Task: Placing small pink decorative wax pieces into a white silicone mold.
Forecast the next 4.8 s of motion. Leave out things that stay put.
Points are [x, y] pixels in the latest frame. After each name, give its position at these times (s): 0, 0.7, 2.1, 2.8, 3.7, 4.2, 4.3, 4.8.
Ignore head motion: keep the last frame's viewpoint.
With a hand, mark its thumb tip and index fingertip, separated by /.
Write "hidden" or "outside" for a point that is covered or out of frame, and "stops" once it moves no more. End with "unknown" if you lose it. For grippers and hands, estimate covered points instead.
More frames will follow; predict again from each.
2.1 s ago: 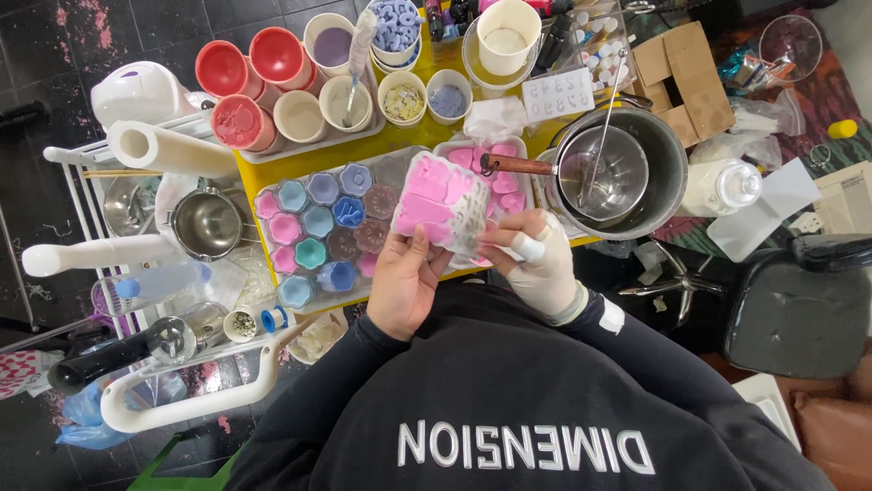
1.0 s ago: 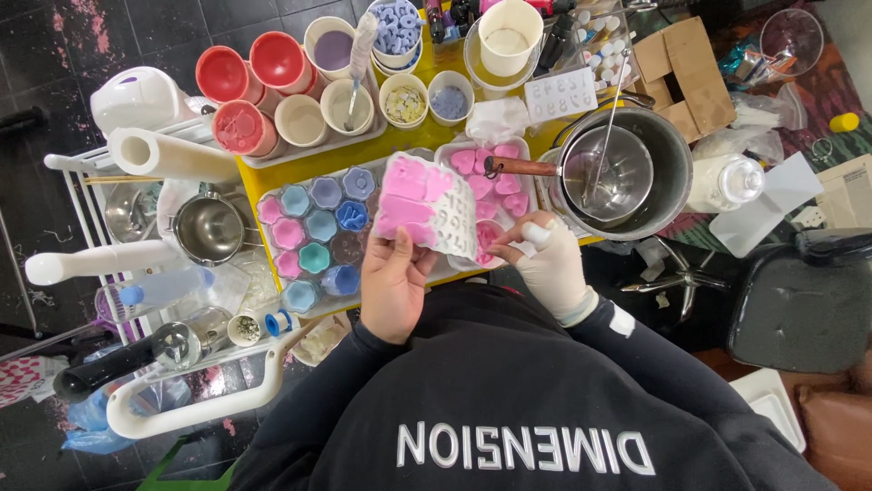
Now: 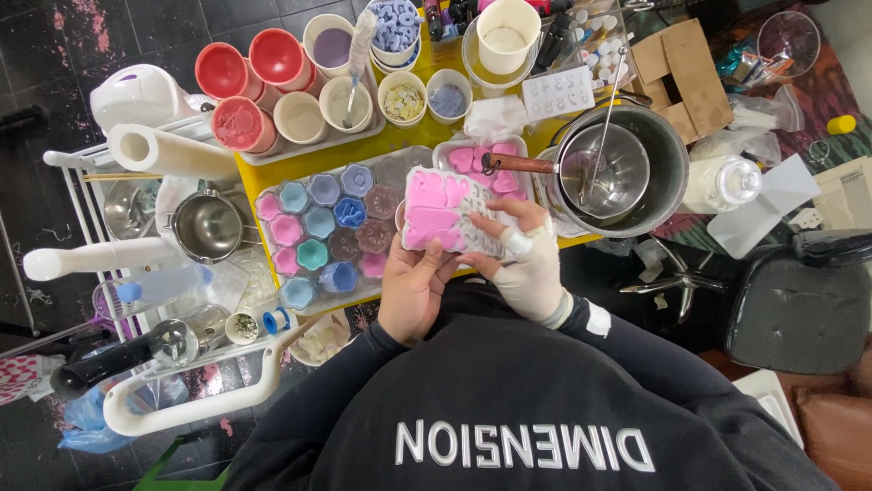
white silicone mold with pink wax: [452, 214] [450, 217] [457, 245] [452, 253] [364, 256] [324, 264] stops
left hand: [432, 241]/[429, 217] [431, 245]/[433, 220] [440, 235]/[433, 206] [437, 238]/[435, 210] [338, 240]/[337, 220] [316, 238]/[256, 207] [320, 239]/[253, 207] [395, 242]/[389, 240]
right hand: [463, 261]/[472, 219] [466, 261]/[474, 249] [472, 269]/[471, 216] [465, 275]/[460, 255] [512, 229]/[490, 220] [512, 221]/[472, 230] [512, 221]/[473, 230] [497, 244]/[478, 214]

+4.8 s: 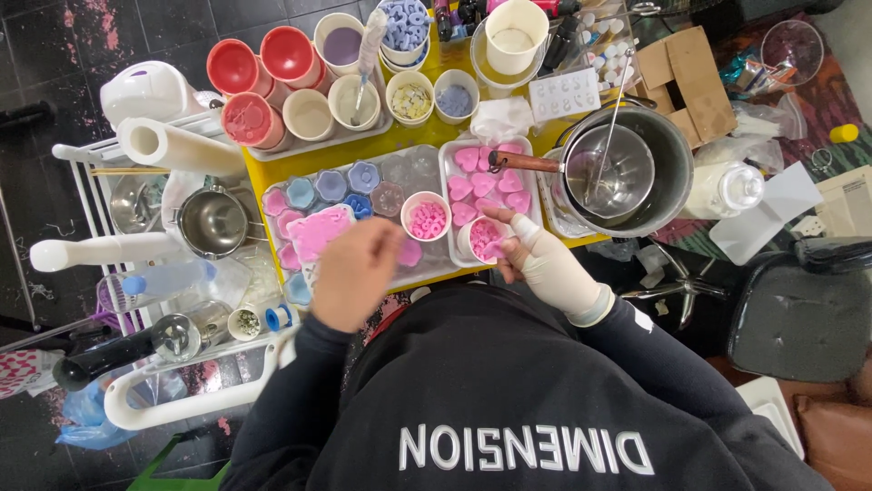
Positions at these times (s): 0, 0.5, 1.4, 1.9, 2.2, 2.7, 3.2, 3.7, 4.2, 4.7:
small pink wax piece: [496, 248] [483, 240] [485, 242] [499, 240] [490, 244] [493, 252] [488, 247] [482, 235] [492, 238] [489, 241]
small pink wax piece: hidden hidden hidden [370, 232] [335, 245] [327, 244] stops
left hand: [400, 235]/[394, 233] [480, 253]/[480, 256] [475, 245]/[478, 252] [372, 238]/[362, 242] [334, 244]/[319, 253] [448, 251]/[441, 252] [485, 248]/[483, 253] [479, 244]/[478, 246] [485, 241]/[476, 242] [493, 249]/[491, 229]
right hand: [502, 240]/[483, 210] [491, 250]/[483, 224] [504, 235]/[501, 248] [505, 229]/[499, 244] [493, 232]/[490, 251] [491, 254]/[490, 254] [490, 242]/[494, 245] [489, 237]/[480, 239] [505, 230]/[497, 237] [512, 227]/[503, 235]

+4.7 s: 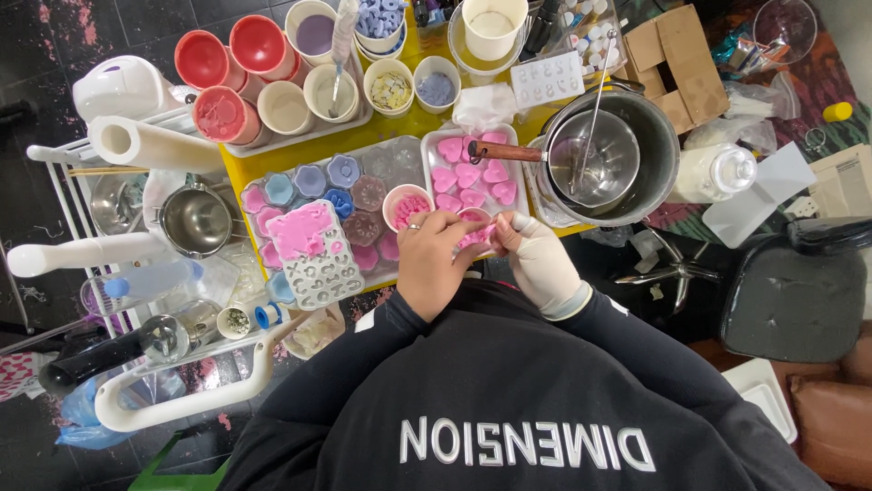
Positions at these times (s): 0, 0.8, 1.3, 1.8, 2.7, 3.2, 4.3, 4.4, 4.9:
left hand: [484, 246]/[481, 226] [480, 248]/[474, 242] [473, 237]/[467, 239] [474, 238]/[467, 242] [478, 237]/[476, 247] stops
right hand: [503, 222]/[494, 231] [480, 235]/[487, 238] [478, 234]/[482, 231] [480, 235]/[491, 232] [485, 233]/[486, 232] [488, 231]/[482, 239] [482, 241]/[486, 234] [483, 241]/[485, 235] [478, 239]/[476, 229]

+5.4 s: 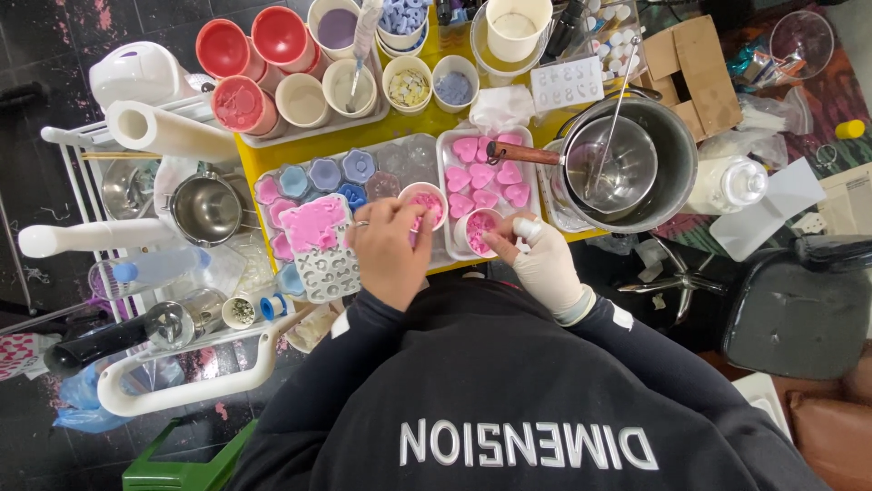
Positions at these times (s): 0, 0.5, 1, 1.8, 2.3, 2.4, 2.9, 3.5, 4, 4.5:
small pink wax piece: [327, 240] [327, 240] [327, 240] [327, 240] [327, 240] [327, 249] [323, 252] [472, 249] stops
left hand: [433, 216]/[423, 216] [386, 219]/[372, 221] [330, 262]/[279, 255] [326, 253]/[281, 250] [336, 257]/[314, 245] [340, 256]/[321, 250] [336, 251]/[320, 249] [478, 268]/[466, 230] [484, 272]/[478, 232] [472, 255]/[463, 226]
right hand: [485, 242]/[492, 242] [482, 245]/[500, 234] [481, 247]/[488, 238] [480, 249]/[490, 242] [479, 250]/[489, 242] [479, 248]/[489, 242] [482, 248]/[491, 242] [480, 260]/[488, 258] [486, 257]/[494, 257] [489, 240]/[496, 235]

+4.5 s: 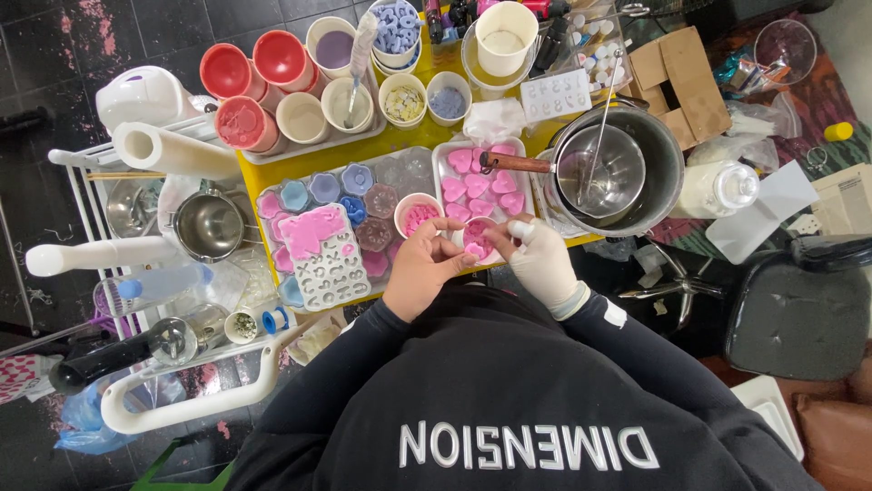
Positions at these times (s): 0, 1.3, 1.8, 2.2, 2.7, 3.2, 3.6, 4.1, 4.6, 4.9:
small pink wax piece: [474, 250] [481, 250] [485, 251] [482, 239] [486, 238] [484, 251] stops
left hand: [471, 256]/[461, 228] [485, 264]/[475, 234] [484, 260]/[490, 243] [477, 244]/[481, 237] [482, 244]/[485, 235] [483, 255]/[487, 241] [487, 264]/[490, 239] stops
right hand: [487, 241]/[493, 236] [486, 253]/[488, 257] [490, 251]/[490, 254] [492, 242]/[495, 237] [495, 239]/[488, 229] [491, 256]/[487, 255] stops

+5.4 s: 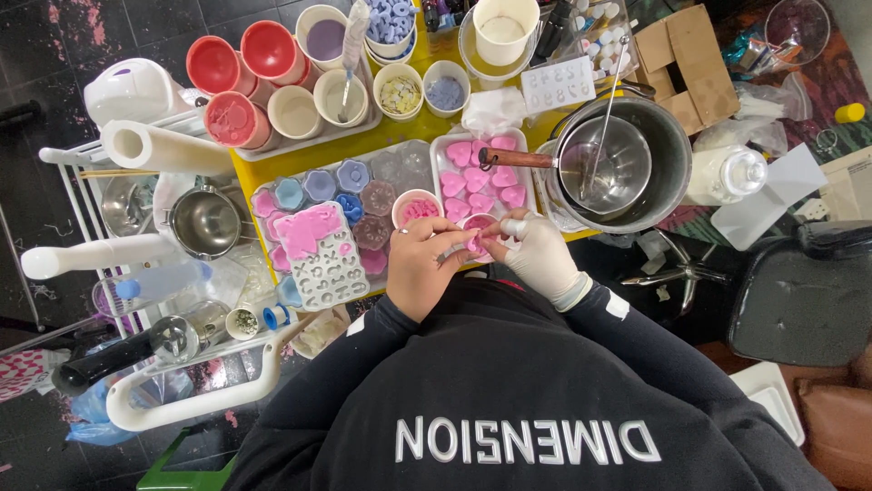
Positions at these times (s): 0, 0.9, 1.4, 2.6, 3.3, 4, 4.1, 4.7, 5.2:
white silicone mold with pink wax: [322, 256] [322, 256] [322, 256] [322, 256] [322, 256] [322, 256] [321, 258] [320, 263] [401, 267]
small pink wax piece: [476, 243] [475, 247] [475, 252] [420, 224] hidden hidden hidden hidden hidden
left hand: [470, 256]/[472, 235] [476, 260]/[474, 241] [480, 261]/[470, 246] [430, 229]/[415, 226] [319, 258]/[258, 243] [331, 261]/[243, 229] [330, 262]/[237, 229] [319, 258]/[315, 245] [379, 253]/[385, 224]
right hand: [482, 246]/[485, 237] [481, 256]/[483, 255] [483, 257]/[484, 247] [491, 242]/[489, 237] [476, 240]/[484, 234] [477, 240]/[483, 234] [478, 241]/[484, 234] [481, 240]/[485, 233] [452, 281]/[448, 256]

